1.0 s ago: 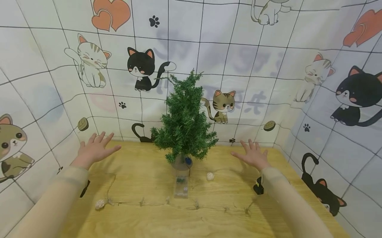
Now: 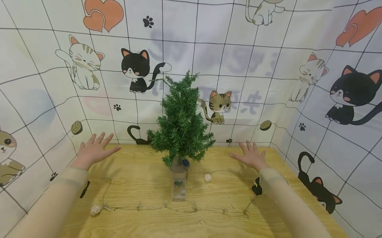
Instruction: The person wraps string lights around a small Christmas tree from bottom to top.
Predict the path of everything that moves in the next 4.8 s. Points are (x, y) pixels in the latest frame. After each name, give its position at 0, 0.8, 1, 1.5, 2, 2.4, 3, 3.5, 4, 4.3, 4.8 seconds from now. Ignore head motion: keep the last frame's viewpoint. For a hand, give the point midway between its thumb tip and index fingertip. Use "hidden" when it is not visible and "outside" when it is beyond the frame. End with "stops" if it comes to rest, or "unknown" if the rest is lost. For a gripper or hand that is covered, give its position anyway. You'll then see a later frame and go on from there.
twine string lights with clips and white woven balls: (178, 210) (178, 210) (178, 210) (178, 210) (178, 210) (187, 211) (190, 204) (185, 180) (176, 172) (171, 169) (152, 159)
right hand: (238, 148) (239, 146) (235, 147) (214, 178) (210, 207) (214, 210) (201, 202) (199, 182) (202, 182) (203, 179) (201, 170)

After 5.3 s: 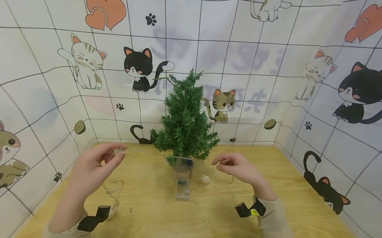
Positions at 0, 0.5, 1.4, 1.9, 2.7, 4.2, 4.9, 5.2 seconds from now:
twine string lights with clips and white woven balls: (143, 153) (138, 146) (143, 178) (161, 221) (168, 183) (158, 157) (167, 157) (169, 158)
left hand: (126, 152) (95, 138) (128, 179) (168, 185) (165, 185) (143, 165) (157, 164) (162, 165)
right hand: (216, 166) (226, 163) (211, 176) (205, 184) (200, 190) (206, 148) (212, 144) (213, 143)

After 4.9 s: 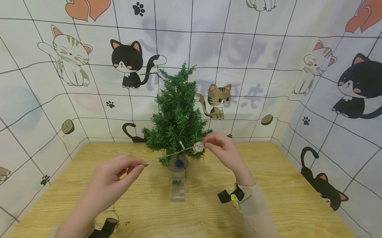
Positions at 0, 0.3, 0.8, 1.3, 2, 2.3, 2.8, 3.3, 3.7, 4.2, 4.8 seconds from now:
twine string lights with clips and white woven balls: (158, 159) (160, 159) (162, 160) (163, 161) (164, 162) (163, 162) (164, 160) (167, 168) (170, 171) (172, 164) (157, 165)
left hand: (147, 167) (151, 168) (155, 169) (157, 168) (160, 168) (160, 168) (159, 165) (168, 170) (174, 173) (171, 178) (146, 175)
right hand: (206, 143) (208, 142) (207, 142) (206, 145) (208, 149) (208, 152) (211, 148) (180, 166) (177, 170) (188, 150) (201, 127)

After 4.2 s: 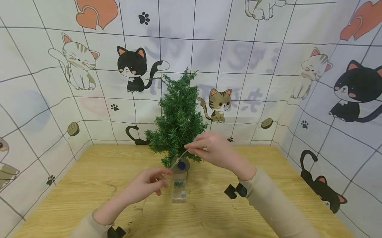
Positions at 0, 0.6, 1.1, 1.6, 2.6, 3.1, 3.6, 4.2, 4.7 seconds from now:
twine string lights with clips and white woven balls: (174, 165) (160, 165) (154, 145) (153, 113) (159, 62) (172, 51) (177, 52) (178, 64) (163, 78)
left hand: (173, 178) (150, 175) (111, 158) (97, 122) (101, 54) (124, 36) (137, 36) (142, 54) (141, 69)
right hand: (189, 150) (202, 129) (212, 122) (220, 113) (223, 96) (221, 93) (220, 94) (222, 99) (218, 112)

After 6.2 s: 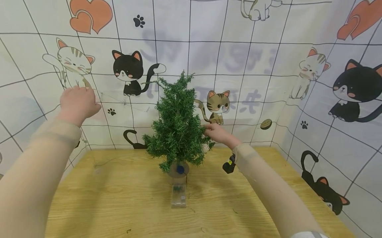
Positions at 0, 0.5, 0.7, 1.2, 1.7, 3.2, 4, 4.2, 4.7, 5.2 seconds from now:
twine string lights with clips and white woven balls: (140, 109) (133, 109) (130, 109) (128, 114) (124, 119) (114, 128) (105, 149) (106, 153) (130, 151) (143, 129)
left hand: (93, 105) (75, 111) (69, 113) (56, 116) (47, 127) (63, 143) outside outside (27, 137) (42, 126)
right hand: (207, 133) (207, 138) (204, 136) (210, 111) (161, 126) (123, 131) (113, 150) (114, 156) (138, 154) (152, 134)

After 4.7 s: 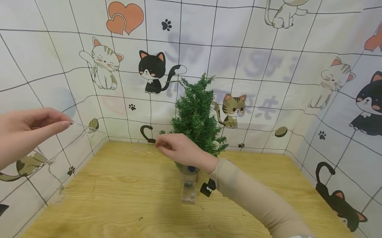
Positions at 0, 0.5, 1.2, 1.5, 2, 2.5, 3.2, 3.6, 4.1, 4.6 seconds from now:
twine string lights with clips and white woven balls: (152, 143) (165, 125) (176, 152) (175, 155) (184, 138) (186, 138) (186, 148) (188, 142) (197, 126) (206, 129)
left hand: (70, 123) (83, 114) (109, 140) (116, 144) (123, 140) (125, 140) (132, 146) (135, 140) (153, 108) (167, 87)
right hand: (158, 148) (173, 130) (184, 157) (185, 160) (197, 139) (199, 138) (197, 148) (201, 144) (207, 131) (203, 120)

